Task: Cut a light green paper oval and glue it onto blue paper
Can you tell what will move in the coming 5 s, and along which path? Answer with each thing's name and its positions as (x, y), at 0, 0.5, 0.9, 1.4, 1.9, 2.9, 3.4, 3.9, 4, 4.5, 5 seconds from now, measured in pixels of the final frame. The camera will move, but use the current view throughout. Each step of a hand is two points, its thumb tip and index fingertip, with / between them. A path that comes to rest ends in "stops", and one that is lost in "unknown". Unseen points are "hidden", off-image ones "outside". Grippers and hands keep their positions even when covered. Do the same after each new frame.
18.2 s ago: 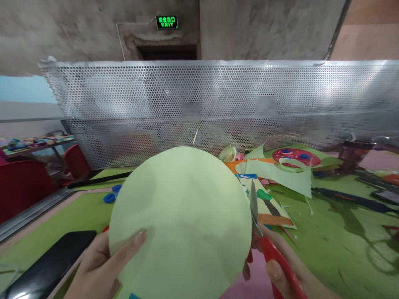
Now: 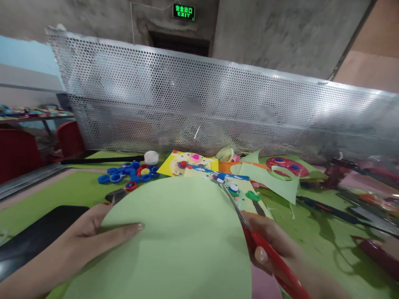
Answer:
light green paper oval: hidden hidden hidden (173, 250) (172, 250) (170, 251) (170, 249) (171, 254) (171, 254) (170, 254) (165, 255)
right hand: (249, 243)/(245, 253) (251, 246)/(236, 244) (251, 248)/(246, 250) (239, 245)/(255, 253) (252, 242)/(239, 240) (238, 244)/(253, 250) (247, 248)/(251, 253) unknown

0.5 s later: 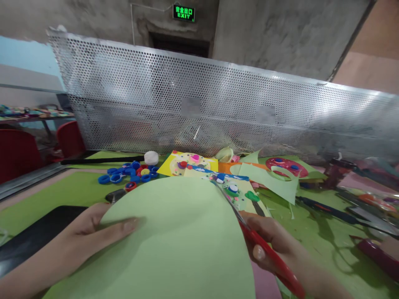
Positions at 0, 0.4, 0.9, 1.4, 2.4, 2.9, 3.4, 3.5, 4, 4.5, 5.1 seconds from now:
light green paper oval: hidden hidden (173, 250) (171, 250) (170, 250) (170, 249) (171, 253) (171, 254) (170, 254) (165, 255) (167, 261)
red-handled scissors: (252, 234) (252, 237) (252, 236) (252, 235) (250, 235) (251, 237) (251, 241) (251, 242) (250, 241) (251, 242) (253, 245)
right hand: (250, 245)/(236, 244) (250, 247)/(245, 250) (239, 245)/(254, 253) (251, 241)/(239, 240) (237, 244)/(252, 250) (246, 248)/(250, 253) unknown

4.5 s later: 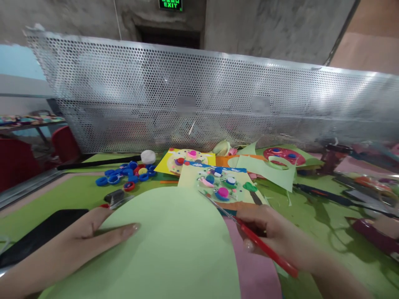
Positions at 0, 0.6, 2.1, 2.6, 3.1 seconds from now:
light green paper oval: (162, 249) (165, 254) (158, 264) (164, 288) (174, 210)
red-handled scissors: (246, 231) (247, 234) (249, 230) (228, 228) (237, 205)
left hand: (145, 225)/(147, 218) (148, 235)/(155, 217) (144, 231)/(141, 236) (162, 241)/(153, 248) (147, 198)/(149, 196)
right hand: (233, 243)/(255, 241) (237, 246)/(248, 252) (234, 239)/(255, 241) (212, 253)/(222, 235) (219, 214)/(226, 207)

